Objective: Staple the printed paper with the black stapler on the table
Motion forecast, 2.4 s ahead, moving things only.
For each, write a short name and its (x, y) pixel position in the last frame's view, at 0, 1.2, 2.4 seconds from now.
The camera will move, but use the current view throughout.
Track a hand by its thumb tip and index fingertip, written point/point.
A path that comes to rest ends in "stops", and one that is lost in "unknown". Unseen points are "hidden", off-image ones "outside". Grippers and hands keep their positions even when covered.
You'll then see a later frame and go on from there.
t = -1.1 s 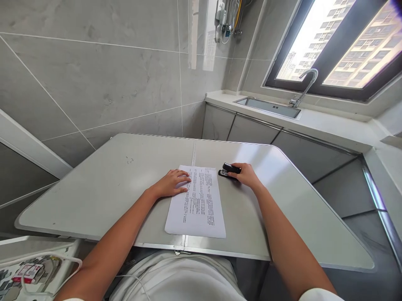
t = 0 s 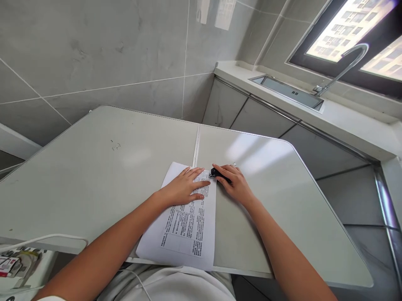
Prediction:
black stapler: (219, 175) (214, 171) (215, 166)
printed white paper: (184, 214) (188, 211) (185, 204)
left hand: (204, 196)/(210, 184) (206, 195)/(214, 180) (202, 186)/(215, 175)

